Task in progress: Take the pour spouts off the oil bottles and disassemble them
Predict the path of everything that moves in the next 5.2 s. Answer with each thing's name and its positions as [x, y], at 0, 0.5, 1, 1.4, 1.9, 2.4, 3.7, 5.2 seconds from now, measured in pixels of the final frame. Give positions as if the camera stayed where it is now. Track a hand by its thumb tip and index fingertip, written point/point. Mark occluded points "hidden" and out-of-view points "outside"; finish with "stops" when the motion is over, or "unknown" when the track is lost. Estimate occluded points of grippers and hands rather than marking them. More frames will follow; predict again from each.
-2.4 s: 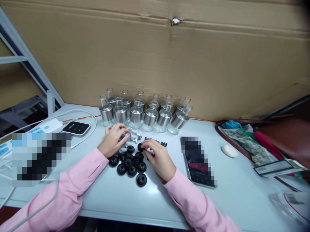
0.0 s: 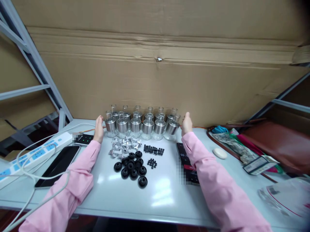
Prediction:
silver pour spout: hidden hidden hidden hidden [128, 147] [139, 155] [141, 158] [140, 156]
left hand: [102, 117]/[104, 116] [126, 143]/[118, 155] [128, 146]/[125, 149] [128, 148]/[125, 149] [129, 145]/[130, 145] [136, 153]/[138, 154] stops

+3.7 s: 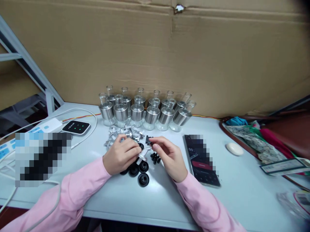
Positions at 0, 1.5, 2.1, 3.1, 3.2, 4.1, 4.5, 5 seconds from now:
silver pour spout: [143, 155] [142, 153] [156, 146] [153, 154] [153, 155] [158, 151] [156, 152] [158, 149]
black round stopper: hidden hidden hidden [139, 152] [140, 151] [142, 147] [140, 148] [142, 145]
small black spout tip: [149, 146] [148, 147] [164, 140] [158, 144] [157, 145] [163, 141] [161, 144] [163, 141]
left hand: [136, 150]/[140, 152] [136, 150]/[140, 151] [135, 163]/[140, 156] [137, 157]/[140, 149] [137, 155]/[140, 147] [133, 147]/[137, 148] [133, 147]/[138, 145] [135, 148]/[138, 149]
right hand: [154, 145]/[149, 143] [153, 147]/[142, 147] [164, 138]/[160, 141] [158, 142]/[153, 146] [157, 143]/[153, 149] [161, 139]/[156, 144] [161, 140]/[157, 145] [162, 139]/[157, 143]

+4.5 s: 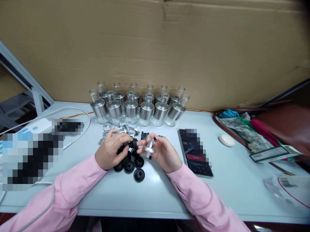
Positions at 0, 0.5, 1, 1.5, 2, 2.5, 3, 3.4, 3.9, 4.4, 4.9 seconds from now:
silver pour spout: [150, 148] [152, 145] [147, 140] [141, 143] [139, 147] [138, 149] [137, 146] [135, 147] [135, 144] [134, 145] [134, 146]
black round stopper: [134, 144] [136, 142] [135, 144] [136, 149] [134, 153] [134, 155] [134, 152] [133, 153] [135, 150] [134, 152] [134, 153]
small black spout tip: [155, 139] [156, 136] [154, 134] [150, 138] [146, 141] [144, 144] hidden hidden hidden hidden hidden
left hand: [126, 144]/[132, 142] [128, 145]/[131, 146] [129, 147]/[130, 145] [128, 149]/[132, 146] [129, 155]/[138, 142] [130, 156]/[135, 148] [130, 155]/[135, 146] [134, 158]/[136, 144] [130, 154]/[129, 148] [130, 157]/[131, 152] [130, 158]/[130, 152]
right hand: [154, 136]/[150, 141] [156, 134]/[151, 138] [156, 132]/[149, 133] [151, 136]/[144, 137] [149, 140]/[142, 140] [147, 143]/[140, 143] [142, 146]/[141, 137] [137, 156]/[135, 143] [141, 156]/[137, 146] [139, 158]/[135, 147] [140, 160]/[135, 148]

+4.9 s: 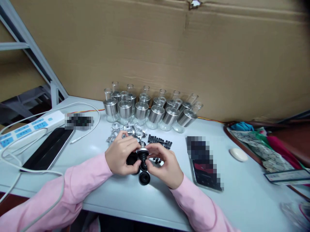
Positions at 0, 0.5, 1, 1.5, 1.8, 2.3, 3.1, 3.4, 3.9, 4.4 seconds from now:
silver pour spout: [143, 148] [141, 150] [143, 153] [145, 144] [142, 143] [149, 146] [150, 148] [149, 148] [149, 145] [148, 146]
black spout lid lever: hidden hidden hidden hidden [164, 143] [160, 134] [151, 140] [150, 141] [149, 138] [148, 138]
left hand: [138, 159]/[139, 153] [138, 161]/[134, 158] [139, 160]/[136, 158] [140, 154]/[145, 145] [140, 153]/[144, 145] [143, 153]/[149, 149] [145, 157]/[149, 150] [145, 156]/[149, 150] [143, 155]/[148, 150] [144, 155]/[146, 148]
right hand: [148, 162]/[145, 150] [148, 164]/[144, 154] [149, 164]/[148, 157] [152, 149]/[150, 147] [166, 141]/[164, 142] [163, 138]/[162, 138] [153, 145]/[157, 146] [152, 145]/[156, 146] [152, 146]/[155, 147] [150, 148]/[154, 145]

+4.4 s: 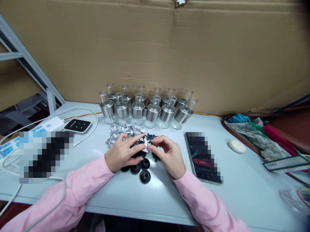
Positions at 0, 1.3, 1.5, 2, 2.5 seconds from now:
silver pour spout: [146, 144] [143, 141] [150, 137] [160, 135] [166, 127]
black round stopper: hidden hidden [149, 144] [158, 139] [163, 132]
black spout lid lever: [146, 137] [145, 135] [150, 129] [161, 127] [172, 120]
glass oil bottle with steel sleeve: [107, 108] [107, 108] [107, 108] [103, 108] [126, 173]
left hand: [143, 154]/[144, 147] [141, 155]/[143, 142] [118, 122]/[104, 107] [111, 114]/[98, 105] [120, 181]/[140, 175]
right hand: [148, 146]/[152, 144] [145, 148]/[148, 137] [153, 143]/[152, 135] [158, 142]/[158, 137] [167, 135]/[162, 128]

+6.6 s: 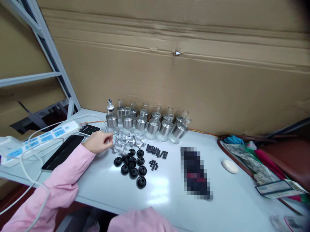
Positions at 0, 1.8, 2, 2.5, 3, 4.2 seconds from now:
silver pour spout: [114, 139] [141, 156] [140, 156] [141, 158] [142, 158] [142, 161]
left hand: [112, 143]/[110, 144] [139, 166]/[141, 159] [139, 167]/[139, 155] [139, 169]/[141, 158] [139, 168]/[141, 158] [139, 171]/[142, 160]

